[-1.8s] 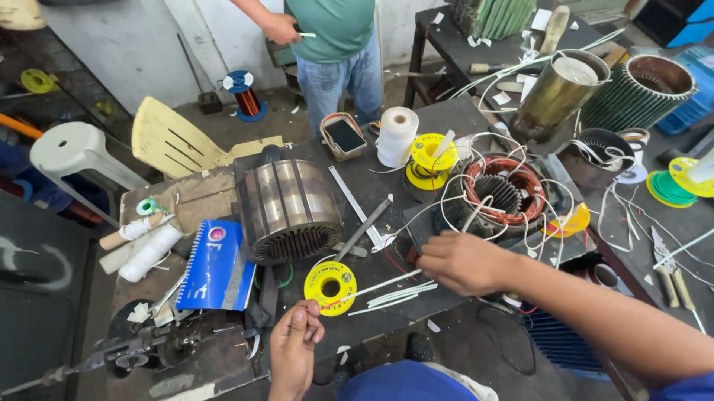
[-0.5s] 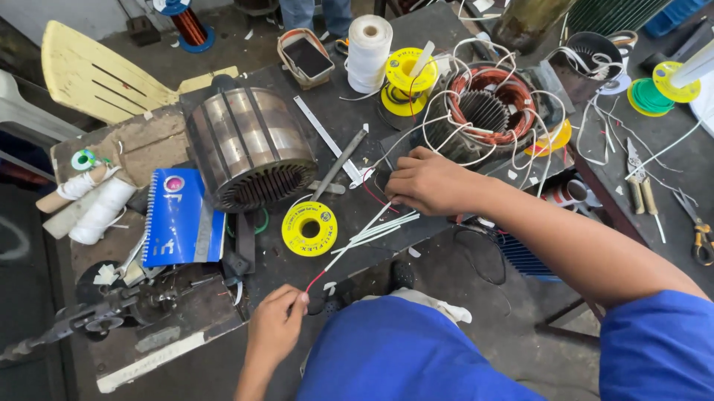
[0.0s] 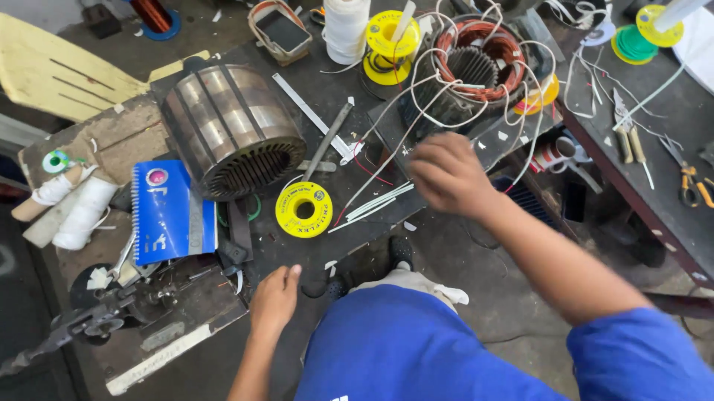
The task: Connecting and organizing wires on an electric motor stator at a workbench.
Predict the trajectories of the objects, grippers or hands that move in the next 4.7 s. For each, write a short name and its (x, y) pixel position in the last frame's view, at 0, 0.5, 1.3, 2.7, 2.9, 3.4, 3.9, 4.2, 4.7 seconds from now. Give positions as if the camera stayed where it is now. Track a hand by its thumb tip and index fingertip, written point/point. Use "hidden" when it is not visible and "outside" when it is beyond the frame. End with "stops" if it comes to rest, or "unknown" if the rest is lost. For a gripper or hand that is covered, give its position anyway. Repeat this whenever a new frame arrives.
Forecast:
stator with copper windings: (474, 69) (474, 69) (474, 69) (459, 75) (464, 79) stops
dark square base plate: (404, 134) (404, 134) (404, 134) (489, 87) (480, 153) stops
white insulating sleeve: hidden (363, 207) (432, 225) (532, 102) (569, 136) (546, 131) (553, 181) (549, 208) (571, 204)
red lead wire with white base: hidden hidden hidden hidden hidden (507, 122) (545, 168) (533, 168) (526, 165)
left hand: (295, 268)/(295, 283) (297, 267)/(296, 267) (424, 219)/(428, 211) (519, 129)/(475, 118) (508, 125)/(466, 115) (540, 138)/(530, 124) (553, 170)/(553, 172) (538, 167)/(532, 158) (529, 156)/(521, 154)
right hand: (410, 176)/(408, 170) (384, 204)/(380, 196) (446, 243)/(442, 236) (551, 105)/(544, 105) (586, 128)/(575, 133) (564, 137)/(564, 135) (572, 197)/(567, 201) (569, 218)/(568, 220) (593, 215)/(591, 217)

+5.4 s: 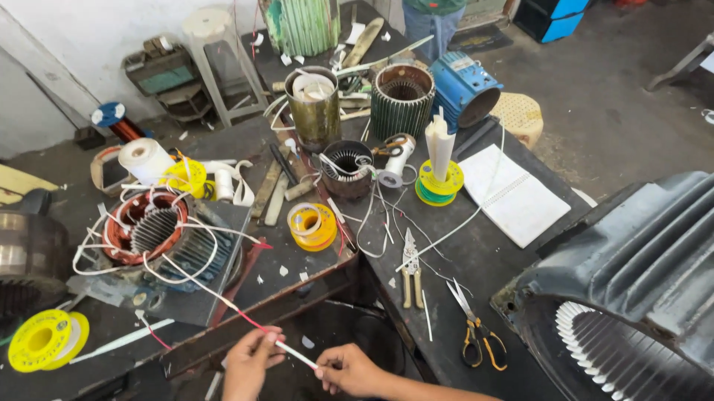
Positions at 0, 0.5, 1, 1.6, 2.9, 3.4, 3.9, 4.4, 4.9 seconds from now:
white insulating sleeve: (299, 356) (377, 305) (437, 313) (447, 335) (366, 314) (337, 313) (311, 316) (301, 313) (301, 315)
red lead wire with white base: (243, 315) (260, 314) (276, 305) (273, 304) (252, 302) (239, 285) (224, 279) (214, 278) (217, 278)
left hand: (272, 335)/(278, 331) (324, 333)/(328, 330) (341, 319)/(338, 312) (343, 316)/(341, 312) (279, 303)/(296, 297) (268, 296)/(278, 291) (244, 289)/(257, 283) (234, 282)/(238, 272) (238, 283)/(244, 275)
right hand: (314, 370)/(317, 377) (375, 319)/(372, 320) (403, 321)/(411, 311) (406, 330)/(417, 327) (322, 310)/(330, 310) (290, 313)/(297, 309) (263, 315)/(270, 312) (255, 309)/(261, 308) (269, 319)/(276, 303)

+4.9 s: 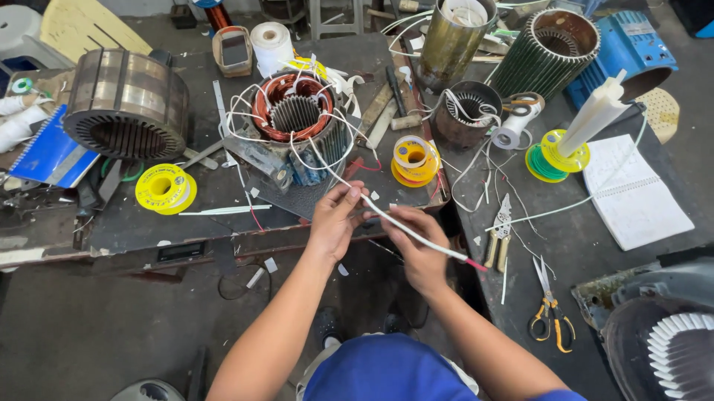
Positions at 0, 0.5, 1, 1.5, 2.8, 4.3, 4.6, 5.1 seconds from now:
white insulating sleeve: (415, 235) (382, 267) (364, 262) (343, 269) (309, 283) (311, 255) (317, 254) (314, 282)
red lead wire with white base: (338, 177) (340, 188) (328, 194) (314, 188) (317, 182) (344, 164) (339, 166) (301, 195)
left hand: (358, 187)/(361, 183) (363, 236)/(380, 237) (336, 212)/(347, 220) (315, 207)/(338, 230) (289, 327)/(286, 352) (303, 290)/(292, 276) (317, 304)/(309, 311) (314, 346)/(322, 339)
right hand: (392, 228)/(401, 216) (412, 305)/(406, 306) (392, 312)/(401, 326) (375, 319)/(386, 328) (322, 259)/(328, 241) (319, 234)/(326, 226) (326, 237)/(328, 227) (308, 293)/(307, 283)

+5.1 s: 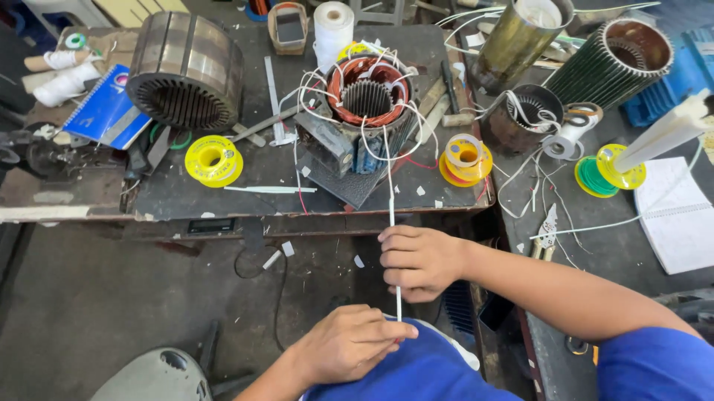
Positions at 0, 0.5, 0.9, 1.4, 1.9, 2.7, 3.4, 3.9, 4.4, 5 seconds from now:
white insulating sleeve: (397, 278) (388, 267) (369, 248) (364, 241) (372, 203) (374, 208) (353, 260) (336, 256) (351, 268) (347, 237)
red lead wire with white base: (390, 189) (399, 173) (389, 153) (391, 148) (392, 145) (387, 144) (391, 172) (390, 173) (389, 183) (399, 149)
left hand: (399, 343)/(405, 337) (383, 335)/(382, 344) (355, 331)/(358, 335) (307, 257)/(311, 257) (371, 206)/(375, 202) (370, 212)/(375, 216) (328, 311)/(334, 315) (296, 292)/(295, 317) (310, 296)/(328, 315) (294, 284)/(304, 304)
right hand: (391, 289)/(388, 279) (367, 235)/(388, 235) (386, 212)/(379, 205) (383, 203)/(378, 205) (383, 197)/(379, 196) (379, 201)/(379, 204) (372, 230)/(359, 227) (365, 235)/(364, 232) (361, 246)/(369, 245) (380, 211)/(383, 202)

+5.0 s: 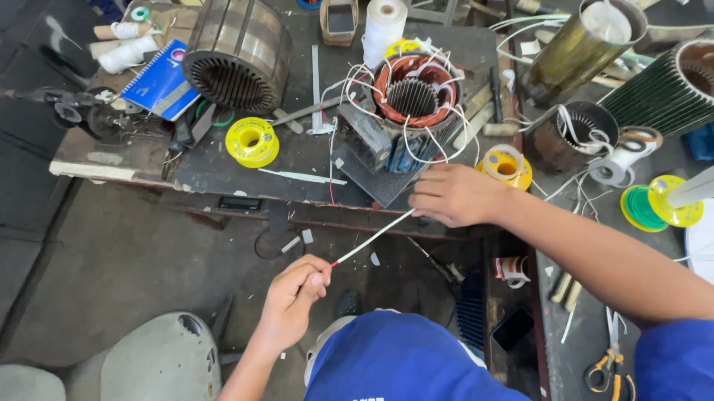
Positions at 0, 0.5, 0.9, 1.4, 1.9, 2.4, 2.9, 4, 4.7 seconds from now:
white insulating sleeve: (377, 235) (381, 229) (378, 231) (366, 252) (373, 232) (371, 227) (387, 253) (406, 246) (419, 254)
red lead wire with white base: (443, 154) (438, 146) (446, 159) (433, 176) (450, 161) (452, 163) (446, 163) (442, 187) (442, 184)
left hand: (320, 273)/(326, 295) (320, 259)/(329, 276) (323, 255)/(331, 275) (320, 267)/(325, 293) (330, 259)/(329, 273) (336, 247)/(335, 255) (343, 290)/(345, 304) (357, 297)/(365, 305) (381, 315)/(389, 313)
right hand: (413, 213)/(417, 204) (431, 204)/(432, 205) (427, 217)/(412, 211) (380, 254)/(388, 232) (401, 226)/(410, 217) (406, 222)/(401, 214) (410, 231)/(426, 220) (436, 218)/(424, 212) (436, 202)/(433, 206)

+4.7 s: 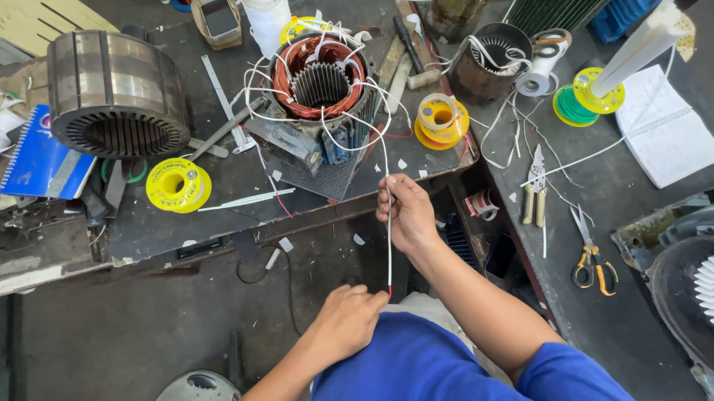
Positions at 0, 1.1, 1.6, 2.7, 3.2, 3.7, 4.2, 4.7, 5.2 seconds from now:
white insulating sleeve: (389, 236) (423, 234) (428, 234) (437, 222) (442, 220) (442, 221) (439, 232) (421, 225) (413, 223)
red lead wire with white base: (386, 158) (387, 155) (387, 154) (391, 164) (383, 145) (373, 159) (388, 169) (374, 164) (371, 157)
left hand: (376, 308)/(383, 301) (396, 178)/(406, 182) (389, 169)/(405, 175) (449, 204)/(426, 182) (429, 213)/(405, 199) (418, 215)/(418, 207) (446, 221)/(445, 215) (394, 190)/(401, 185) (378, 178)/(382, 174)
right hand: (386, 179)/(385, 185) (446, 281)/(428, 284) (461, 279)/(451, 281) (484, 266)/(472, 266) (493, 261)/(484, 268) (482, 258)/(474, 261) (467, 268)/(461, 276) (460, 272)/(454, 280) (455, 280)/(452, 289)

